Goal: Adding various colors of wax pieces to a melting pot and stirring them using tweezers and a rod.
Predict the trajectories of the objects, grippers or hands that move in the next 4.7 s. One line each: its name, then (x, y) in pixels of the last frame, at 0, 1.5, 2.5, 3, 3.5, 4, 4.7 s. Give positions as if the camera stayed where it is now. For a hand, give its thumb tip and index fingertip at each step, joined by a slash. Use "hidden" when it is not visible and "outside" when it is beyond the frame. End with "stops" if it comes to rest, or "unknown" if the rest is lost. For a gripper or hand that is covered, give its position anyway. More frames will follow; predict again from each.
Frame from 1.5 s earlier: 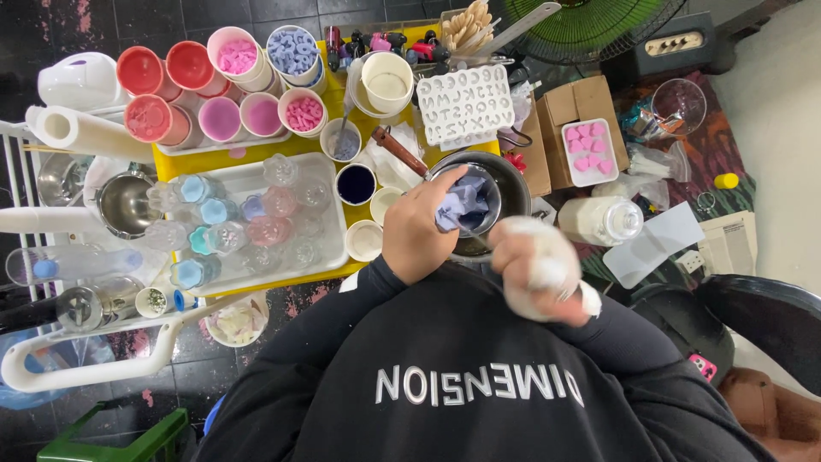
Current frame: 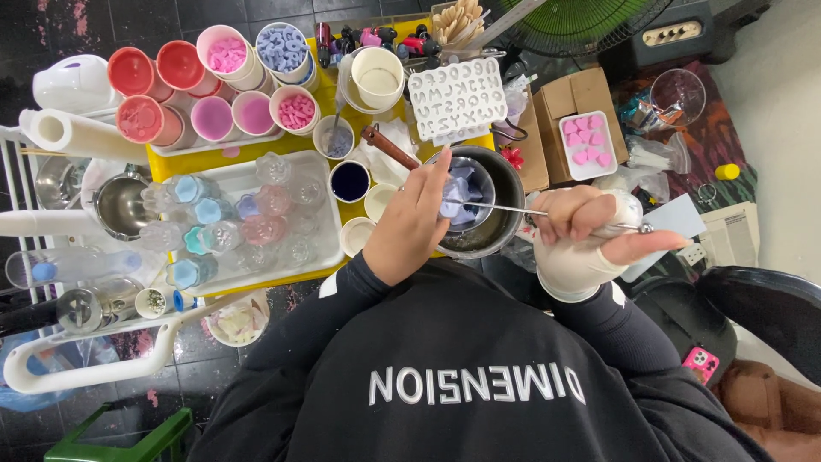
thin metal rod: (539, 214) (534, 235) (515, 243) (528, 209) (533, 214) (546, 206) (535, 235)
clear plastic flower mold: (444, 199) (438, 215) (442, 226) (446, 216) (454, 214) (450, 209) (448, 215)
left hand: (444, 220)/(445, 148) (445, 212)/(453, 171) (446, 218)/(459, 179) (443, 220)/(461, 153) (451, 222)/(454, 150) (461, 226)/(449, 139) (457, 220)/(454, 153)
right hand: (683, 253)/(582, 242) (678, 294)/(572, 265) (631, 292)/(543, 273) (649, 217)/(562, 233) (648, 218)/(568, 235) (670, 209)/(586, 227) (662, 289)/(566, 269)

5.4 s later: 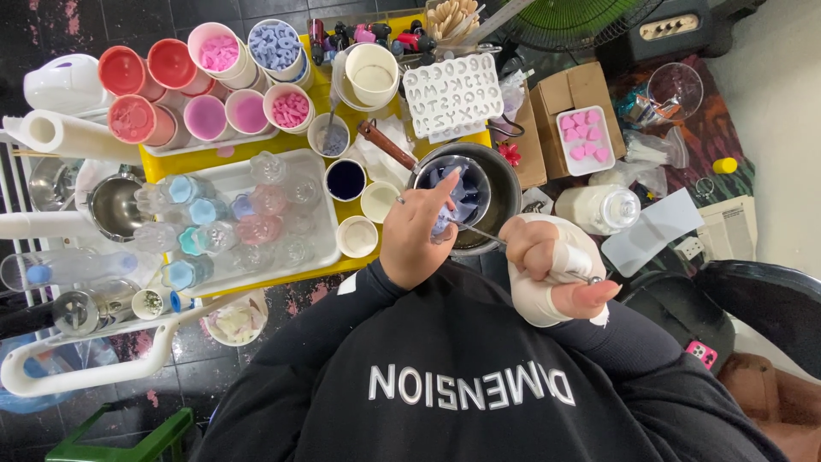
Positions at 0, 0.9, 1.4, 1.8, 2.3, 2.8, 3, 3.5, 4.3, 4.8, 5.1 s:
thin metal rod: (516, 248) (525, 210) (528, 211) (528, 213) (524, 196) (523, 197) (532, 193) (507, 248) (484, 242) (508, 232) (502, 244)
clear plastic flower mold: (440, 222) (450, 216) (436, 212) (426, 209) (414, 205) (406, 213) (413, 208) (423, 217) (430, 234) stops
left hand: (447, 223)/(454, 176) (446, 218)/(469, 157) (443, 214)/(458, 144) (435, 200)/(450, 147) (425, 216)/(416, 150) (425, 213)/(403, 158) (428, 221)/(404, 161) (435, 220)/(420, 162) (441, 242)/(442, 185) stops
right hand: (622, 295)/(541, 279) (633, 219)/(553, 239) (634, 223)/(555, 239) (632, 243)/(552, 243) (612, 197)/(547, 207) (597, 181)/(563, 189) (605, 198)/(562, 196) (558, 295)/(532, 268) (490, 274)/(493, 252) (613, 248)/(518, 247) (604, 265)/(521, 254)

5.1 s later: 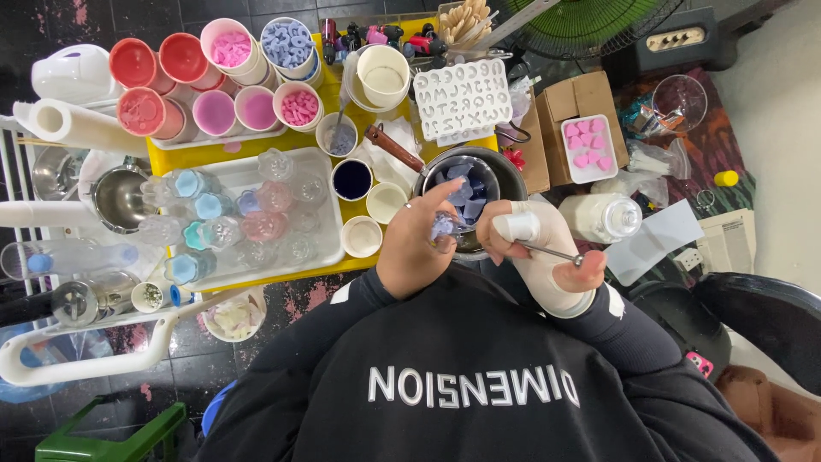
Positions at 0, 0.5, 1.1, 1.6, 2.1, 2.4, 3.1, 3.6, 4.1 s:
thin metal rod: (513, 241) (504, 235) (510, 194) (510, 164) (510, 148) (515, 165) (506, 232) (517, 196) (514, 173)
left hand: (446, 236)/(454, 181) (436, 233)/(446, 187) (443, 234)/(460, 181) (448, 228)/(467, 170) (448, 222)/(472, 169) (448, 220)/(473, 168) (447, 224)/(462, 169) (453, 244)/(481, 200) (450, 239)/(478, 192)
right hand: (616, 263)/(530, 252) (591, 242)/(521, 248) (593, 163)/(526, 211) (596, 106)/(531, 187) (601, 88)/(534, 169) (602, 117)/(530, 194) (606, 249)/(523, 245) (604, 150)/(543, 212) (584, 110)/(537, 188)

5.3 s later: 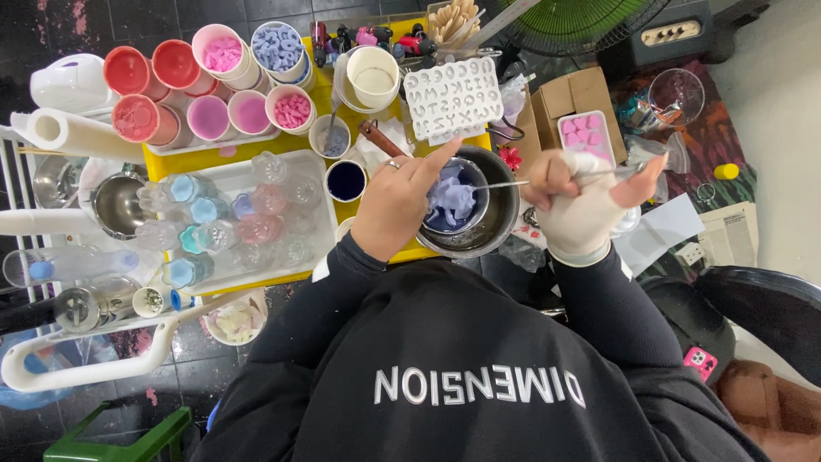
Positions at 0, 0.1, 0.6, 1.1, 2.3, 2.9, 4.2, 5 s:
thin metal rod: (545, 180) (537, 194) (517, 217) (520, 216) (499, 198) (509, 201) (509, 211) (509, 213)
clear plastic flower mold: (432, 200) (435, 198) (431, 200) (430, 206) (303, 230) (259, 236) (284, 219) (284, 219)
left hand: (425, 183)/(455, 136) (427, 188)/(461, 140) (448, 231)/(435, 162) (434, 224)/(433, 180) (334, 236)/(267, 172) (284, 241)/(238, 184) (279, 220)/(247, 196) (241, 208)/(253, 190)
right hand: (672, 167)/(577, 203) (653, 191)/(565, 211) (540, 233)/(519, 230) (543, 233)/(526, 235) (520, 194)/(511, 187) (534, 184)/(527, 183) (533, 206)/(523, 202) (540, 207)/(529, 201)

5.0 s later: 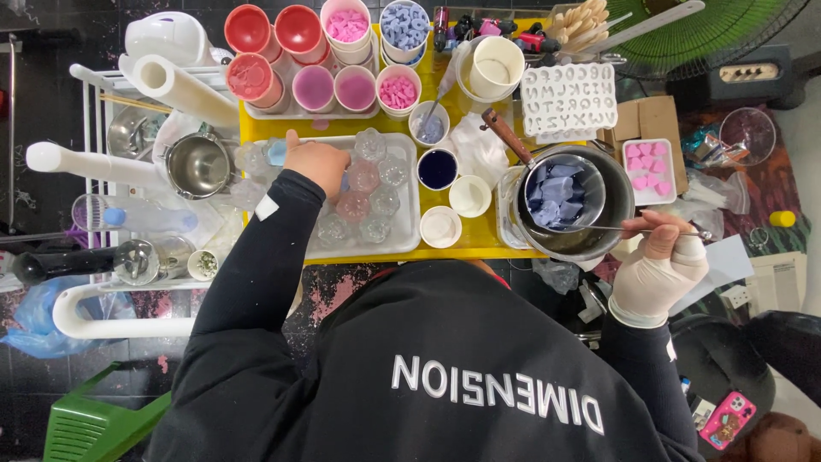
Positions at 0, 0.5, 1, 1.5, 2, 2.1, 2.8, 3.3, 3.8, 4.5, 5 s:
thin metal rod: (626, 230) (625, 224) (641, 229) (632, 222) (604, 220) (605, 219) (607, 202) (614, 192) (642, 195) (650, 225) (642, 248)
clear plastic flower mold: hidden hidden (324, 148) (397, 197) (452, 223) (454, 223) (455, 225) (456, 226) (487, 233) (530, 214) (519, 224)
left hand: (328, 186)/(340, 171) (328, 185)/(335, 170) (335, 173)/(328, 132) (402, 219)/(396, 172) (460, 242)/(460, 201) (461, 243)/(461, 202) (463, 244)/(461, 204) (467, 248)/(464, 205) (502, 258)/(498, 214) (545, 223)/(556, 184) (536, 230)/(537, 204)
right hand: (669, 228)/(646, 221) (657, 236)/(646, 227) (694, 230)/(679, 222) (667, 219)/(653, 210) (616, 219)/(606, 214) (618, 211)/(613, 205) (626, 198)/(620, 187) (629, 181)/(629, 175) (756, 202)/(685, 196) outside/(701, 250) (788, 280)/(664, 276)

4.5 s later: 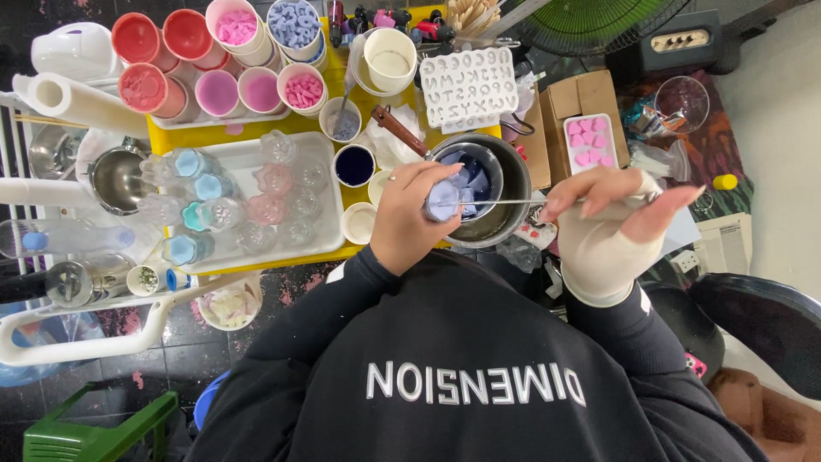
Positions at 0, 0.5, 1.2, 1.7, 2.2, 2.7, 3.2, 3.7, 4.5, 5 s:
thin metal rod: (545, 201) (528, 226) (488, 249) (508, 206) (529, 165) (565, 162) (549, 173) (523, 186) stops
clear plastic flower mold: (441, 201) (434, 213) (429, 222) (441, 224) (455, 199) (448, 183) (445, 209) (396, 221) (303, 241) hidden
left hand: (457, 209)/(457, 169) (451, 217)/(445, 190) (448, 226)/(436, 201) (456, 229)/(449, 204) (457, 210)/(460, 180) (458, 206)/(454, 155) (473, 245)/(465, 181) (435, 245)/(387, 172) (338, 241)/(288, 219) (355, 248)/(333, 206)
right hand: (696, 200)/(595, 222) (647, 245)/(556, 252) (561, 263)/(516, 272) (600, 192)/(531, 225) (630, 138)/(552, 164) (679, 151)/(602, 162) (610, 173)/(580, 174) (561, 187)/(538, 194) (559, 172)/(540, 187) (560, 175)/(543, 189)

